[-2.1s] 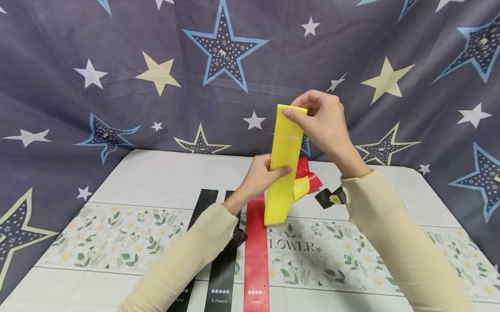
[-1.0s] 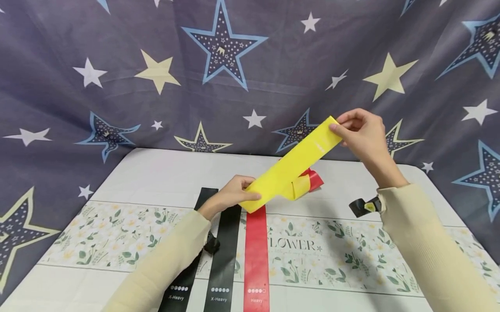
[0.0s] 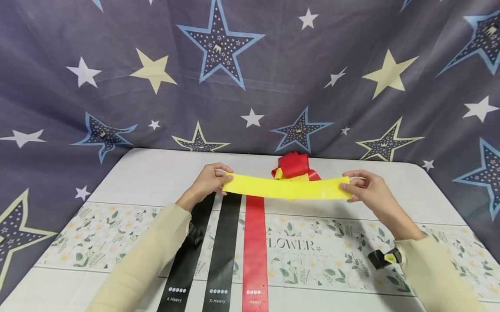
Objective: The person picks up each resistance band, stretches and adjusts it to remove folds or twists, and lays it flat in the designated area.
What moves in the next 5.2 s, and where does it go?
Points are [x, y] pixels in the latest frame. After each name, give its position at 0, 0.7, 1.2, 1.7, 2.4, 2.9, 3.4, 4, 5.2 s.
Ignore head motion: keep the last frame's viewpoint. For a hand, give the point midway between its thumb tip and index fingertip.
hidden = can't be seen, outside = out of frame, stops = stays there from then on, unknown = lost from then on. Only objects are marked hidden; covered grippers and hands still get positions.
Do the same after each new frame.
yellow resistance band: [287, 189] [269, 218] [272, 235] [278, 246] [283, 248] [277, 248] [281, 248] stops
yellow resistance band: [295, 178] [295, 178] [295, 178] [295, 178] [295, 178] [295, 178] [295, 178] [304, 179] [308, 183]
left hand: [229, 176] [231, 169] [252, 177] [272, 187] [281, 188] [279, 191] [277, 189] [282, 175] [293, 189]
right hand: [335, 180] [299, 245] [282, 284] [276, 305] outside outside outside [301, 271] [310, 165]

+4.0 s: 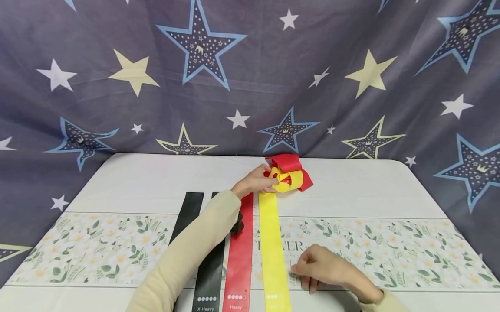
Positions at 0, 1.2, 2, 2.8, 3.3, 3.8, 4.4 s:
red resistance band: [287, 163] [288, 162] [295, 158] [291, 177] [291, 177] [295, 180] [296, 184]
yellow resistance band: [288, 180] [296, 182] [307, 186] [296, 206] stops
left hand: [270, 176] [281, 190] [299, 198] [271, 165] [273, 165] [289, 167] [292, 172]
right hand: [290, 273] [297, 165] [298, 153] [294, 184] [296, 183] [290, 177] [297, 177]

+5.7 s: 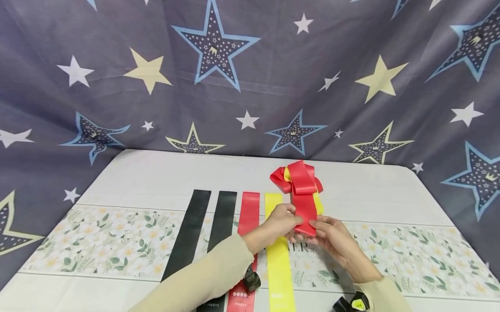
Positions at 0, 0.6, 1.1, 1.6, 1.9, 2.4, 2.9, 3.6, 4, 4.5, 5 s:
red resistance band: [304, 196] [303, 203] [307, 213] [310, 225] [311, 231] [304, 231] [291, 227] [287, 230] [286, 235] [290, 243] [298, 244]
left hand: [298, 218] [299, 227] [302, 244] [303, 259] [299, 270] [276, 277] [241, 246] [231, 198] [244, 182] [269, 184] [289, 188]
right hand: [305, 217] [293, 198] [301, 186] [307, 186] [310, 186] [321, 182] [330, 192] [333, 235] [322, 268] [311, 291] [315, 294]

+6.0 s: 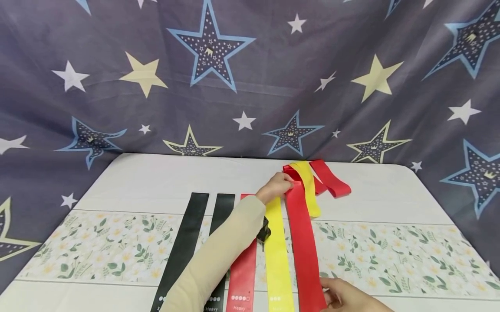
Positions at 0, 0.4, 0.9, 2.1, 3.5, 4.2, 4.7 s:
red resistance band: [304, 246] [291, 247] [304, 250] stops
yellow resistance band: [309, 187] [309, 187] [309, 187] [309, 187] [316, 187] [313, 153] [307, 139]
left hand: [289, 185] [277, 187] [287, 192] [288, 194] [310, 190] [298, 156] [293, 154]
right hand: [302, 301] [294, 305] outside unknown

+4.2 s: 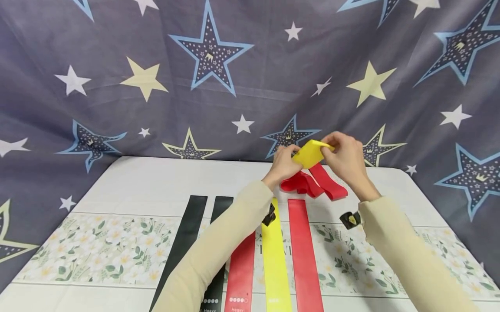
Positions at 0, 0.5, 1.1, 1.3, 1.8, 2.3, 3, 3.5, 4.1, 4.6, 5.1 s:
yellow resistance band: [309, 153] [304, 140] [304, 137] [304, 134] [310, 142] [310, 143] [301, 145] [298, 155] [298, 171] [311, 181] [328, 200]
left hand: [296, 159] [290, 157] [294, 152] [295, 155] [299, 169] [293, 183] [268, 187] [247, 173] [237, 164] [252, 188] [284, 237]
right hand: [319, 145] [310, 116] [311, 88] [312, 85] [319, 86] [321, 87] [323, 98] [336, 132] [346, 165] [357, 169] [356, 162]

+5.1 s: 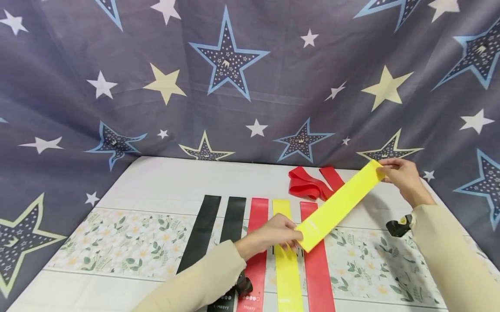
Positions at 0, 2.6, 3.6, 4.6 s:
yellow resistance band: [341, 204] [343, 252] stops
red resistance band: [316, 185] [316, 185] [308, 185] [304, 182]
left hand: [297, 239] [340, 308] [306, 226] [299, 172]
right hand: [370, 166] [327, 195] [327, 174] [299, 168]

